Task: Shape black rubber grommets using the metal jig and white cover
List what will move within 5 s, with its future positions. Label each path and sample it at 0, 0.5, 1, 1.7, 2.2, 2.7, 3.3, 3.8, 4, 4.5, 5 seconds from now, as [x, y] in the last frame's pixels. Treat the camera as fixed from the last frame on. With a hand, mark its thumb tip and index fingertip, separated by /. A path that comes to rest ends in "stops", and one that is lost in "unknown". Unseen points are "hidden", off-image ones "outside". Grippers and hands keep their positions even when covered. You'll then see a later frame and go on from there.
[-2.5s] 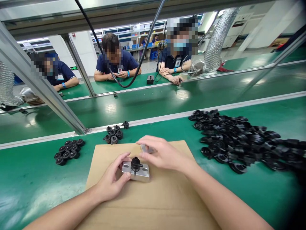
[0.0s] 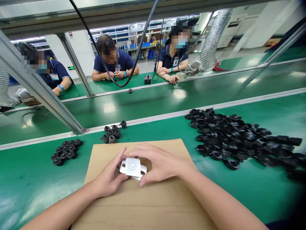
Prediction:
slotted metal jig: [134, 172] [132, 173] [132, 173] [133, 174] [129, 172] [127, 168] [125, 163] [126, 165] [124, 166] [132, 180] [129, 180]
white square cover: [133, 167] [135, 170] [135, 171] [136, 173] [135, 171] [134, 165] [130, 161] [129, 162] [128, 161] [131, 171] [131, 171]
left hand: [127, 174]/[126, 147] [129, 177]/[122, 146] [130, 180]/[123, 146] [130, 180]/[124, 146] [132, 178]/[123, 147] [130, 176]/[122, 147] [130, 171]/[124, 146] [132, 174]/[124, 146] [131, 172]/[122, 145] [136, 196]/[122, 143] [132, 200]/[120, 142]
right hand: [141, 183]/[123, 157] [142, 188]/[121, 158] [142, 189]/[120, 161] [141, 190]/[121, 166] [138, 180]/[124, 165] [135, 179]/[127, 160] [138, 174]/[120, 159] [134, 173]/[121, 155] [129, 170]/[122, 152] [140, 175]/[120, 162] [141, 181]/[123, 159]

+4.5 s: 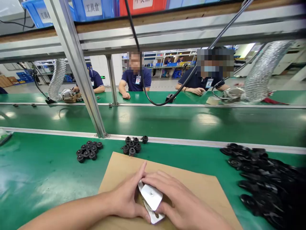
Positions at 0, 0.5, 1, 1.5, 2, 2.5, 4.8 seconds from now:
slotted metal jig: [152, 208] [150, 206] [145, 198] [145, 191] [137, 181] [152, 215] hidden
white square cover: [152, 196] [152, 197] [152, 204] [149, 187] [144, 184] [154, 207] [167, 182]
left hand: outside/[144, 160] outside/[143, 158] outside/[146, 165] [151, 213]/[140, 159] [149, 198]/[137, 158] [152, 224]/[144, 164] unknown
right hand: [162, 205]/[141, 181] [163, 214]/[145, 179] [156, 212]/[142, 197] [156, 206]/[141, 177] [144, 200]/[140, 175] [156, 227]/[141, 197] [192, 152]/[192, 142]

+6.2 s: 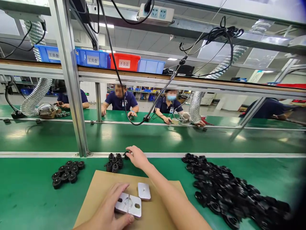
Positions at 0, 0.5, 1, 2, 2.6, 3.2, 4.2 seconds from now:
slotted metal jig: [128, 204] [136, 210] [135, 204] [133, 203] [133, 203] [133, 206] [126, 197]
white square cover: [144, 191] [144, 191] [144, 191] [144, 191] [144, 191] [148, 194] [133, 191]
black rubber grommet: [143, 222] outside outside outside outside outside hidden
black rubber grommet: [128, 153] [143, 176] [136, 193] [134, 192] [134, 192] [134, 202] hidden
left hand: [126, 216]/[128, 185] [123, 221]/[129, 182] [128, 202]/[128, 180] [128, 199]/[127, 179] [128, 199]/[127, 180] [125, 211]/[130, 186] [127, 204]/[128, 181]
right hand: [127, 152]/[127, 151] [144, 163]/[148, 172] [135, 180]/[142, 187] [139, 197]/[133, 188] [136, 198]/[132, 185] [160, 205]/[138, 188] [134, 204]/[128, 183]

